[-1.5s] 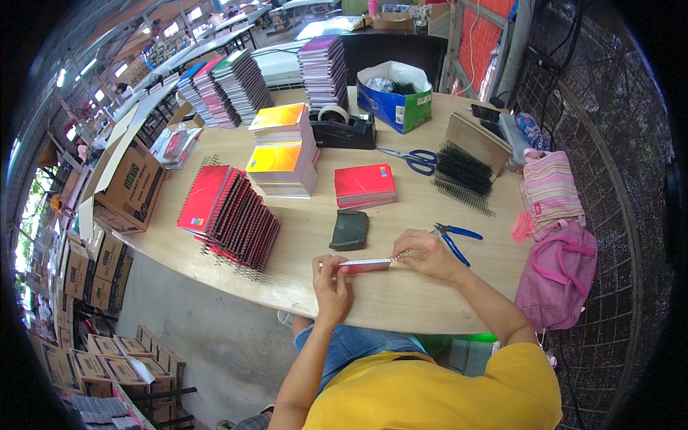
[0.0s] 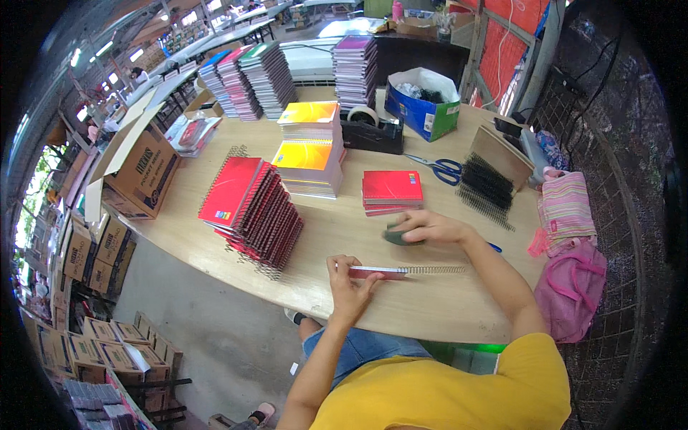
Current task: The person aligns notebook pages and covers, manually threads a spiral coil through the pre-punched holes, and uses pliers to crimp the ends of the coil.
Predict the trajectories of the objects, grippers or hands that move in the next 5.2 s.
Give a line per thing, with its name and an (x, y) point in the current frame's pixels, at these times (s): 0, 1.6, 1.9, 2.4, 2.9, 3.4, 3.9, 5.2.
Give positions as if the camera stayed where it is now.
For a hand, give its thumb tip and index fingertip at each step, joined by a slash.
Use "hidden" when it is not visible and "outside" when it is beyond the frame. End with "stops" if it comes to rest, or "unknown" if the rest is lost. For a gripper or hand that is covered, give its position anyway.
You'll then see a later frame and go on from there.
red notebook: (378, 274) (395, 281) (390, 279) (393, 280) (389, 285) (391, 283) (388, 281) (242, 180)
dark green rubber pad: (396, 234) (385, 255) (394, 256) (394, 256) (394, 256) (394, 256) (394, 256) (424, 243)
blue-handled pliers: (492, 246) (492, 246) (492, 246) (421, 249) (398, 234) (404, 229) (419, 235) (481, 244)
black spiral coil: (430, 270) (403, 274) (396, 267) (396, 262) (397, 268) (401, 268) (393, 260) hidden
left hand: (381, 273)/(357, 263) (369, 270)/(358, 255) (363, 270)/(349, 248) (366, 266)/(340, 233) (363, 266)/(334, 236) (368, 264)/(339, 233) (353, 265)/(335, 237) (382, 164)/(369, 159)
right hand: (400, 252)/(386, 243) (392, 251)/(387, 252) (425, 243)/(426, 222) (424, 255)/(422, 230) (398, 251)/(387, 242) (402, 247)/(393, 238) (418, 247)/(416, 235) (431, 248)/(424, 230)

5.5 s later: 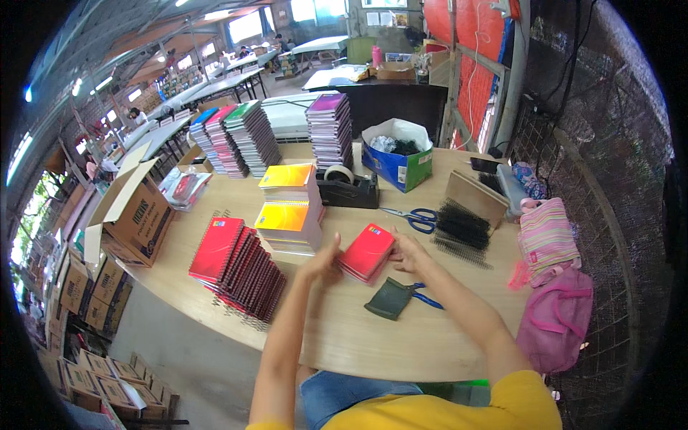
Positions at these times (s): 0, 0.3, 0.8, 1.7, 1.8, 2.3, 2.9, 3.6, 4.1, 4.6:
red notebook: (367, 249) (379, 249) (353, 249) (357, 309) (356, 308) (356, 308) (354, 308) (354, 309) (352, 310) (333, 320)
dark green rubber pad: (389, 299) (389, 299) (424, 309) (432, 319) (432, 319) (432, 319) (432, 319) (432, 319) (432, 319) (431, 309)
black spiral coil: hidden hidden hidden (399, 295) (398, 295) (392, 303) (387, 303) (384, 304) (379, 307) (383, 317)
left hand: (338, 235)/(348, 257) (368, 276)/(362, 286) (340, 236)/(334, 232) (344, 307)/(339, 302) (343, 306)/(338, 302) (341, 306)/(337, 302) (355, 307)/(336, 302) (356, 306)/(334, 303) (356, 308)/(336, 304) (337, 323)/(314, 312)
right hand: (386, 231)/(382, 237) (369, 232)/(371, 220) (426, 306)/(433, 279) (396, 297)/(391, 292) (395, 299)/(390, 294) (388, 306)/(384, 301) (386, 305)/(386, 298) (377, 311)/(379, 299) (376, 313)/(374, 293) (427, 322)/(445, 296)

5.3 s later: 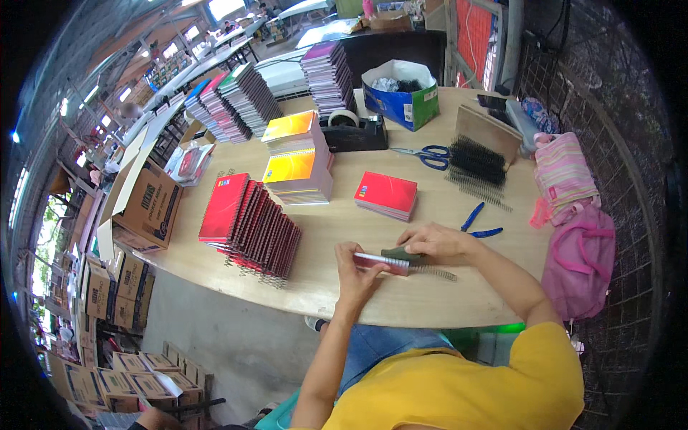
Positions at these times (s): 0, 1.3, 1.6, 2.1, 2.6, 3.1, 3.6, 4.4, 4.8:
red notebook: (382, 264) (389, 272) (388, 271) (379, 271) (376, 278) (248, 215) (225, 212) stops
dark green rubber pad: (400, 255) (377, 246) stops
blue-handled pliers: (476, 225) (476, 225) (476, 225) (451, 220) (365, 226) (448, 192) (479, 231) (485, 235) (485, 235)
black spiral coil: (419, 270) (399, 268) (396, 262) (386, 257) (385, 263) (224, 196) hidden hidden hidden
left hand: (389, 265)/(359, 251) (363, 259)/(352, 246) (362, 261)/(348, 243) (353, 258)/(335, 235) (350, 261)/(331, 238) (208, 237)/(197, 224) (197, 221)/(191, 216) (170, 195)/(213, 186) (180, 233)/(205, 215)
right hand: (411, 252)/(398, 244) (386, 237)/(379, 238) (397, 237)/(388, 231) (450, 235)/(446, 212) (374, 246)/(361, 234) (446, 204)/(444, 188) (481, 238)/(485, 218) (244, 172)/(268, 156) (242, 171)/(239, 180)

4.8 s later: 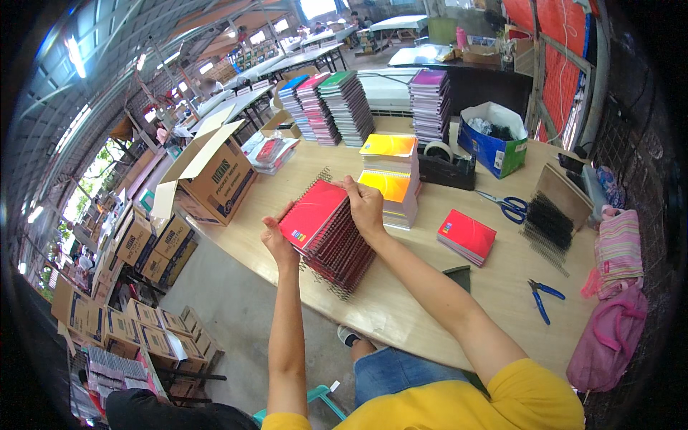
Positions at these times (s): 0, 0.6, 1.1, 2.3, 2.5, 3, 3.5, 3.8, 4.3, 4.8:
red notebook: (467, 232) (467, 232) (467, 232) (466, 232) (464, 228) (435, 219) (438, 288) stops
dark green rubber pad: (459, 277) (459, 277) (459, 277) (459, 277) (459, 277) (508, 281) (529, 283) stops
black spiral coil: hidden hidden hidden hidden hidden hidden (542, 244) (507, 276) (483, 284) (483, 282)
left hand: (262, 217)/(289, 207) (262, 245)/(280, 218) (262, 217)/(284, 201) (457, 214)/(451, 218) (451, 215)/(445, 214) (417, 209)/(412, 203) (425, 291)/(426, 275) (435, 287)/(433, 281) stops
right hand: (346, 176)/(336, 184) (361, 173)/(355, 204) (347, 180)/(353, 179) (497, 260)/(500, 255) (492, 223)/(483, 227) (478, 299)/(491, 265) (546, 247)/(548, 239) (506, 273)/(503, 268) (481, 288)/(478, 283) (483, 285)/(478, 279)

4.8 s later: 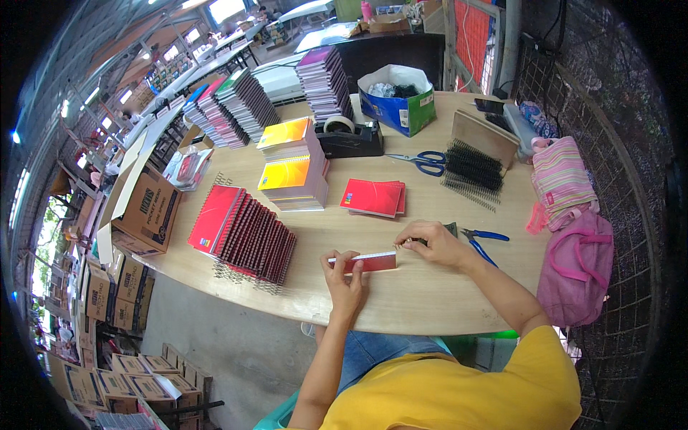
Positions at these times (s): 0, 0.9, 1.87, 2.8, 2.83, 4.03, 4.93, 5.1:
red notebook: (368, 262) (370, 263) (368, 266) (377, 267) (379, 268) (388, 273) (385, 269) (377, 265)
dark green rubber pad: (447, 230) (447, 230) (447, 230) (394, 257) (385, 266) (382, 262) (399, 230) (409, 246)
black spiral coil: (406, 244) (404, 255) (395, 259) (424, 271) (426, 270) (419, 272) (396, 258) (383, 250)
left hand: (362, 262)/(356, 256) (367, 262)/(358, 259) (371, 263)/(363, 259) (386, 266)/(362, 254) (386, 265)/(361, 253) (365, 263)/(360, 256) (360, 256)/(347, 235) (352, 253)/(333, 227)
right hand: (406, 248)/(400, 243) (399, 262)/(399, 250) (388, 274)/(390, 247) (405, 256)/(396, 250) (404, 261)/(396, 253) (400, 243)/(385, 250) (420, 245)/(414, 217) (464, 253)/(473, 216)

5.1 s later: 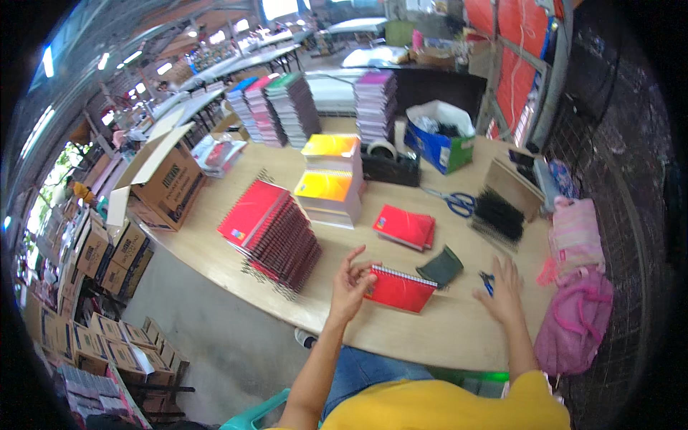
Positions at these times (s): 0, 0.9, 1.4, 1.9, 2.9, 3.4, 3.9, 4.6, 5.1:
red notebook: (401, 290) (390, 291) (371, 275) (259, 216) (256, 205) stops
red notebook: (403, 226) (403, 226) (403, 226) (403, 226) (398, 221) (388, 268) (391, 279) (393, 280) (398, 282)
blue-handled pliers: (488, 283) (398, 243) (422, 247) (496, 271) (501, 282) stops
black spiral coil: (409, 277) (399, 275) (382, 263) hidden hidden hidden hidden hidden hidden
black spiral coil: hidden hidden hidden hidden (498, 239) (490, 232) (430, 265) (427, 274) (426, 276)
left hand: (379, 275)/(364, 246) (366, 267)/(345, 239) (343, 262)/(344, 248) (290, 182)/(295, 178) (387, 211)/(376, 206) (361, 266)/(363, 244) (376, 278)/(374, 273) (378, 275)/(374, 271) (381, 278)/(380, 274)
right hand: (478, 294)/(494, 261) (401, 253)/(384, 244) (420, 251)/(420, 229) (494, 278)/(500, 264) (483, 241)/(490, 234) (488, 236)/(483, 224) (431, 266)/(427, 261) (425, 278)/(422, 272) (422, 282)/(424, 274)

